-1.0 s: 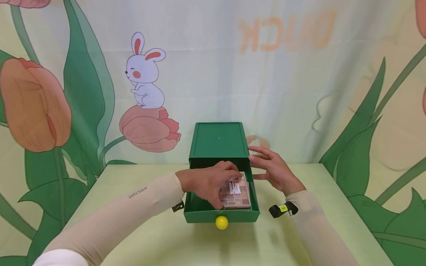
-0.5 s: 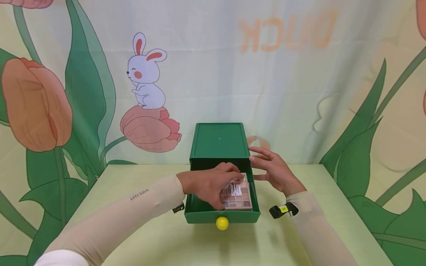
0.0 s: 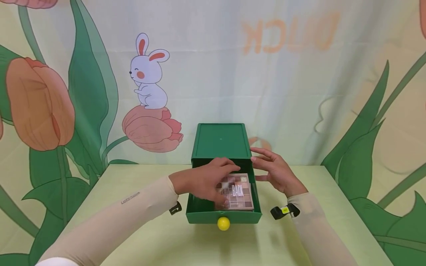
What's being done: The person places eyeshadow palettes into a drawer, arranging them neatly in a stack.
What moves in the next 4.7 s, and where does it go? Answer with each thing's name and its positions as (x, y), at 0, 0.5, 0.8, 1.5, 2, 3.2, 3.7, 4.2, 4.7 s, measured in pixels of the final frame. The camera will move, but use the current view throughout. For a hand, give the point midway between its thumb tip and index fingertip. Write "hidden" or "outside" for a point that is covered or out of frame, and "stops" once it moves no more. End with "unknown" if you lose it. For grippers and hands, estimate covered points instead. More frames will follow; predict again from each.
eyeshadow palette with BACK lettering: (236, 191) (233, 192) (233, 192) (233, 192) (233, 192) (233, 191) (234, 189) (233, 182) (230, 175)
green drawer with yellow knob: (223, 202) (223, 202) (223, 202) (223, 202) (223, 202) (224, 200) (223, 198) (223, 192) (221, 185)
left hand: (233, 181) (221, 172) (217, 178) (217, 205) (221, 216) (224, 214) (223, 210) (223, 202) (221, 194)

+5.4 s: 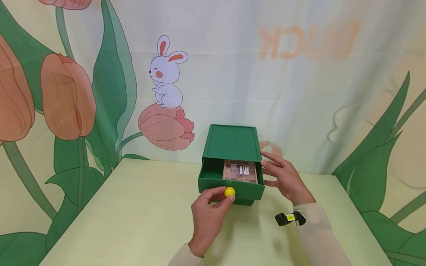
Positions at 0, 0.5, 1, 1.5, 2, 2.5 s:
green drawer with yellow knob: (231, 181) (231, 178) (231, 175) (231, 173) stops
left hand: (230, 187) (230, 183) (230, 178) (231, 172) (231, 168) (230, 167)

